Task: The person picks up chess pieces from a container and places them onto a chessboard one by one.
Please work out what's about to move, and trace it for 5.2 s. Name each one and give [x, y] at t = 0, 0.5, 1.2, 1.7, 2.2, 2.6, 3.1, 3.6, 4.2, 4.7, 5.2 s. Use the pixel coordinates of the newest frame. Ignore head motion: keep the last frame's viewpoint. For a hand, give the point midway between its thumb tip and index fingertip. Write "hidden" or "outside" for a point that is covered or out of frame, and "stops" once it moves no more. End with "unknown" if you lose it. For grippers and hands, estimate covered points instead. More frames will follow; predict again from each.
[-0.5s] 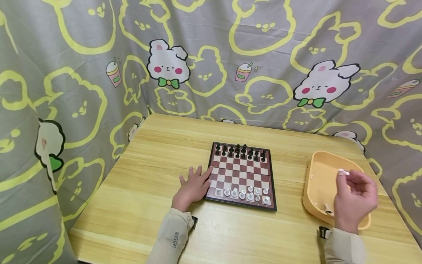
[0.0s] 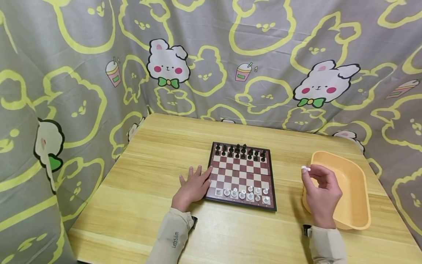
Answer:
white chess pawn: [306, 169] [272, 164] [262, 149] [244, 174] [243, 187] stops
right hand: [312, 169] [275, 164] [263, 150] [243, 175] [243, 189] [242, 190] [242, 190] [284, 175] [325, 191] [322, 206] [323, 210]

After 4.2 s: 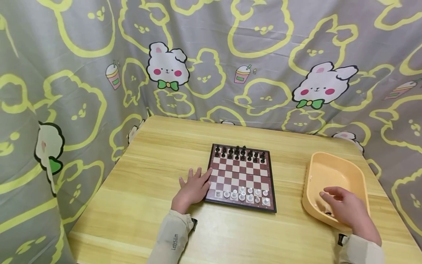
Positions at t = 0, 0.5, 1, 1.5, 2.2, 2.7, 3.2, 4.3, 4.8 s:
white chess rook: [328, 212] [329, 209] [330, 206] [331, 203] [351, 183] [380, 183] [392, 187] [389, 184] [369, 178]
right hand: [325, 192] [322, 207] [323, 211] [332, 196] [352, 183] [383, 181] [396, 183] [397, 183] [374, 176]

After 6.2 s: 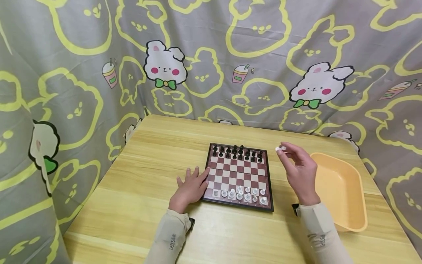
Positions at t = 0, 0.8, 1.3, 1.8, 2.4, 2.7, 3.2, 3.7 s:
white chess rook: [281, 149] [251, 153] [237, 158] [223, 162] [208, 188] [207, 190] stops
right hand: [282, 149] [250, 153] [236, 158] [221, 162] [205, 190] [205, 192] [204, 190] [263, 169]

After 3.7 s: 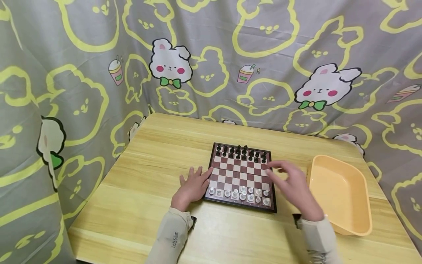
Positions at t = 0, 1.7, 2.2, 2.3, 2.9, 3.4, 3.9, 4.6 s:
white chess pawn: hidden hidden hidden hidden [350, 185] [378, 189] [360, 179] [325, 168]
right hand: [268, 170] [319, 205] [315, 204] [315, 203] [353, 183] [384, 187] [364, 177] [328, 166]

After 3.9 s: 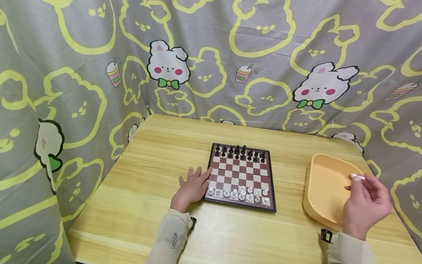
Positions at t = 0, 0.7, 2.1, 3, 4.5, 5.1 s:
white chess pawn: [358, 177] [323, 166] [235, 177] [234, 187] stops
right hand: [362, 176] [326, 165] [234, 178] [233, 189] [331, 167] [320, 176]

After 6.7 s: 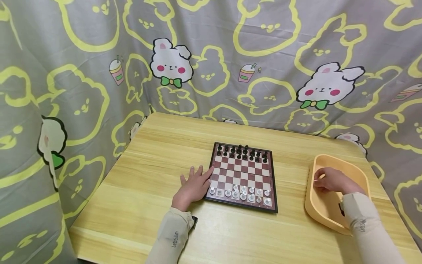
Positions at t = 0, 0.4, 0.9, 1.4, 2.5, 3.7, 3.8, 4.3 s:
white chess pawn: hidden [331, 173] [343, 169] [347, 164] [316, 156] [266, 156] [263, 156] [246, 159]
right hand: [318, 184] [332, 172] [342, 170] [348, 164] [317, 156] [266, 156] [263, 157] [246, 160]

